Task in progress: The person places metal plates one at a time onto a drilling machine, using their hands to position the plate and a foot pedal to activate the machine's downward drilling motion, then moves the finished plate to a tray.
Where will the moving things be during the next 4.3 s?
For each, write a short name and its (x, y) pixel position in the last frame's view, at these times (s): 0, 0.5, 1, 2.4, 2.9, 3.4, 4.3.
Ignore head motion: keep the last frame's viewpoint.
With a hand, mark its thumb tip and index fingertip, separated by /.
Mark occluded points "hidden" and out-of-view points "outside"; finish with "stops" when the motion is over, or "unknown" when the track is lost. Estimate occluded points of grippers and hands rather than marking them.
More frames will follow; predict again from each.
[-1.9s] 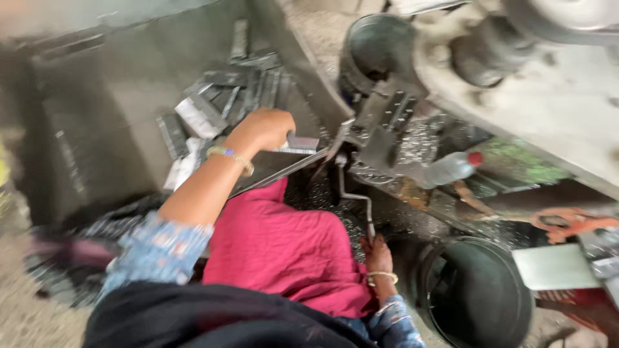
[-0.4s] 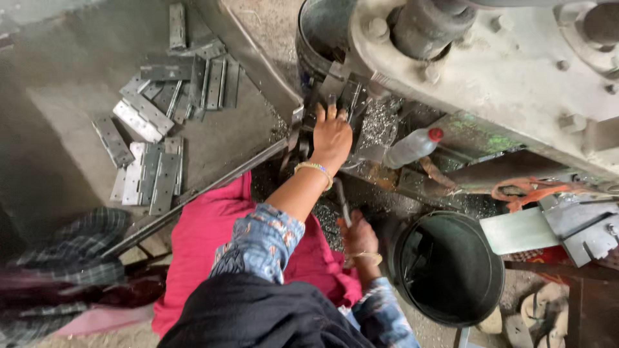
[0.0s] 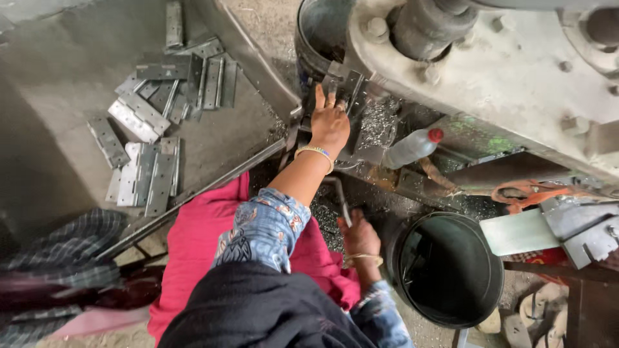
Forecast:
bent metal lever handle: (339, 184) (338, 187) (340, 201) (341, 194) (342, 194) (343, 189) (343, 185)
bunch of steel hinges: (343, 97) (336, 124) (343, 129) (348, 112) (349, 89) (344, 123) (335, 143)
left hand: (336, 125)/(337, 120) (332, 171)/(331, 140) (349, 145)/(343, 141) (347, 140)/(347, 125) (344, 129)/(346, 119) (348, 151)/(345, 127) (329, 150)/(331, 131)
right hand: (344, 232)/(354, 229) (336, 221)/(351, 216) (340, 220)/(354, 214) (336, 231)/(346, 227) (342, 226)/(349, 223) (342, 231)/(357, 223) (341, 225)/(354, 220)

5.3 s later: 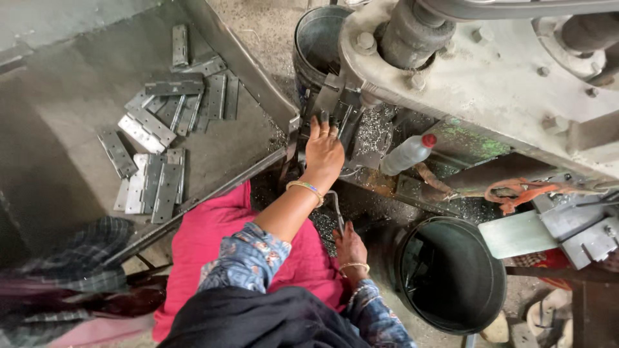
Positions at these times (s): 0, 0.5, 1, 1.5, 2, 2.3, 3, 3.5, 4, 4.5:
bunch of steel hinges: (334, 118) (329, 123) (333, 112) (336, 99) (335, 121) (320, 139) (333, 119) (335, 111) (334, 107) (342, 100)
left hand: (336, 143)/(332, 132) (333, 148)/(334, 135) (332, 141)/(334, 130) (334, 129)/(333, 129) (350, 141)/(352, 136) (329, 163)/(323, 154) (332, 152)/(330, 141) (333, 139)/(333, 125) (337, 133)/(336, 127) (341, 133)/(339, 120)
right hand: (336, 226)/(349, 216) (330, 228)/(342, 220) (337, 235)/(345, 228) (336, 237)/(344, 231) (332, 215)/(349, 208) (335, 220)/(353, 207) (336, 236)/(349, 230) (334, 222)/(346, 217) (332, 226)/(340, 220) (335, 237)/(342, 224)

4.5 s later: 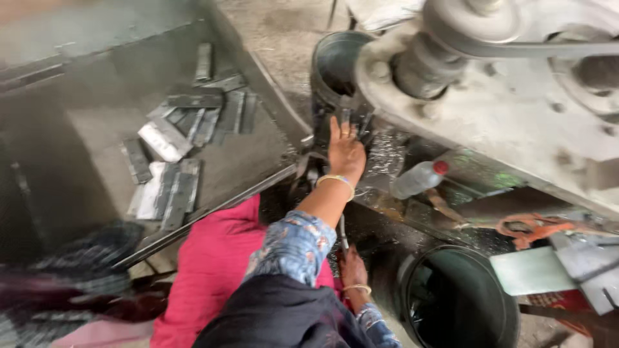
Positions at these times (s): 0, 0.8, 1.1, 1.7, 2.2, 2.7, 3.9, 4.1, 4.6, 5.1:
bent metal lever handle: (341, 220) (344, 227) (340, 209) (344, 209) (337, 213) (336, 208) (334, 216) (339, 207) (351, 222) (338, 218)
bunch of steel hinges: (194, 100) (214, 108) (217, 133) (341, 165) (338, 159) (342, 141) (351, 127) (351, 160) (370, 152) (354, 151)
left hand: (352, 153)/(350, 141) (207, 124)/(204, 117) (205, 143)/(207, 137) (335, 184)/(336, 172) (332, 175)/(331, 167) (334, 167)/(332, 163) (344, 147)/(343, 138) (338, 195)/(336, 166) (367, 165)/(362, 158) (343, 173)/(339, 167)
right hand: (340, 255)/(348, 243) (342, 262)/(350, 256) (347, 253)/(351, 247) (341, 243)/(357, 238) (338, 249)/(349, 245) (342, 253)/(354, 245) (335, 257)/(348, 250) (343, 245)/(353, 239) (347, 243)/(358, 239) (342, 254)/(353, 244)

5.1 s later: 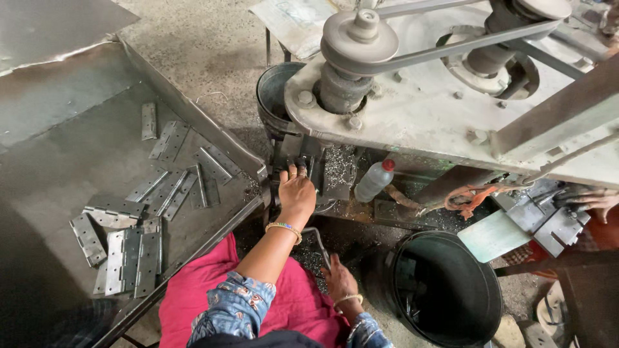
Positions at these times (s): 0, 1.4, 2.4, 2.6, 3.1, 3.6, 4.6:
bent metal lever handle: (316, 231) (317, 225) (315, 232) (315, 226) (315, 216) stops
bunch of steel hinges: (304, 167) (298, 173) (300, 168) (301, 168) (302, 160) (301, 156) (302, 148)
left hand: (308, 188)/(304, 183) (301, 192)/(300, 185) (303, 186)/(301, 173) (302, 185)/(300, 177) (300, 180)/(300, 174) (301, 180)/(298, 176) (308, 174)/(309, 160)
right hand: (326, 264)/(336, 252) (322, 255)/(332, 252) (320, 262)/(329, 258) (324, 257)/(331, 255) (323, 249)/(331, 247) (327, 258)/(331, 248) (324, 258)/(332, 252)

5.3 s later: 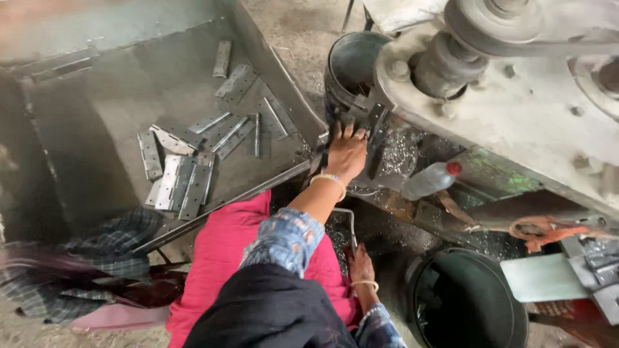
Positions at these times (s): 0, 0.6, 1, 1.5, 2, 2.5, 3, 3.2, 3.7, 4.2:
bent metal lever handle: (350, 213) (356, 197) (357, 198) (358, 206) (356, 204) (361, 200) (364, 200) (365, 201) (356, 191) (350, 196)
bunch of steel hinges: (229, 135) (233, 117) (233, 130) (235, 134) (228, 129) (223, 143) (369, 162) (363, 164) (362, 140) (362, 141)
left hand: (360, 150)/(364, 135) (245, 138)/(233, 124) (240, 158)/(227, 140) (251, 153)/(238, 140) (246, 145)/(225, 126) (214, 148)/(213, 140) (347, 159)/(350, 147) (354, 188)/(347, 171) (350, 163)/(351, 152) (347, 167)/(345, 156)
right hand: (348, 253)/(360, 243) (369, 219)/(378, 218) (370, 222)/(378, 222) (371, 229)/(382, 223) (369, 230)/(379, 224) (371, 222)/(381, 219) (370, 218)/(381, 208) (367, 223)/(379, 213) (361, 228)/(371, 222) (351, 238)/(360, 234)

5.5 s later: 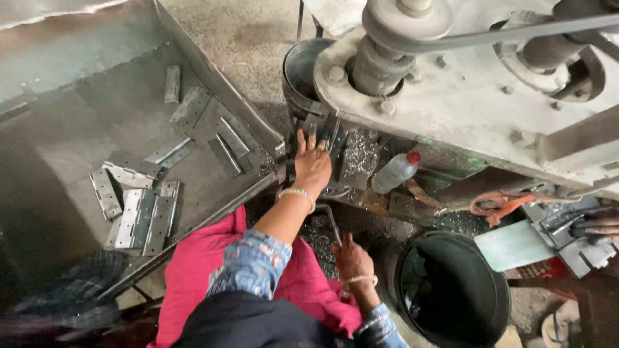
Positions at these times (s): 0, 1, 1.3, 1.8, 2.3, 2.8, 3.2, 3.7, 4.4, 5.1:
bunch of steel hinges: (323, 138) (332, 145) (315, 166) (319, 149) (315, 151) (320, 146) (322, 135) (323, 132) (335, 126) hidden
left hand: (320, 158)/(320, 150) (344, 164)/(344, 160) (322, 186)/(320, 172) (321, 170)/(320, 157) (315, 171)/(315, 163) (321, 165)/(319, 151) (325, 159)/(325, 147) (319, 162)/(322, 150) (332, 143)/(332, 131) (251, 144)/(228, 120)
right hand: (336, 244)/(347, 243) (342, 228)/(354, 222) (342, 228)/(354, 219) (336, 248)/(342, 251) (339, 250)/(347, 241) (337, 254)/(348, 244) (333, 245)/(343, 237) (335, 245)/(345, 237) (336, 249)/(343, 243) (351, 206)/(360, 203)

